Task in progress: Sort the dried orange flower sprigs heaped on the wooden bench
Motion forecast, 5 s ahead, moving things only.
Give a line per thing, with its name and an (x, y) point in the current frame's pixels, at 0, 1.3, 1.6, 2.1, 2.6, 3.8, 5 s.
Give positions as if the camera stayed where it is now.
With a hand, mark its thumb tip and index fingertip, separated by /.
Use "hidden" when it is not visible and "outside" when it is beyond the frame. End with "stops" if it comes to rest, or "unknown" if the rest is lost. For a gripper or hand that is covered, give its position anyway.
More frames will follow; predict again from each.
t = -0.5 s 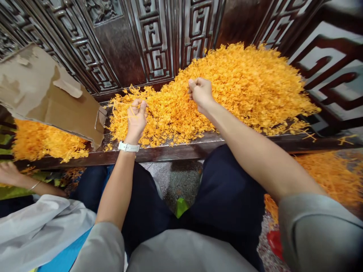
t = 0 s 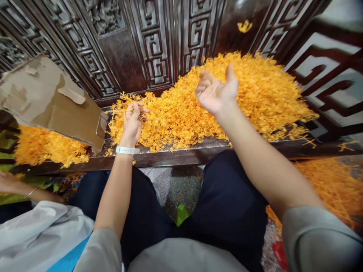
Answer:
branched orange flower sprig: (127, 108) hidden (136, 83) (178, 69) (154, 84) hidden hidden
right hand: (213, 53)/(199, 70) (202, 82)/(197, 102) (196, 93)/(188, 99) (226, 75)/(199, 92) (180, 102)/(189, 122) (258, 137)/(250, 139) unknown

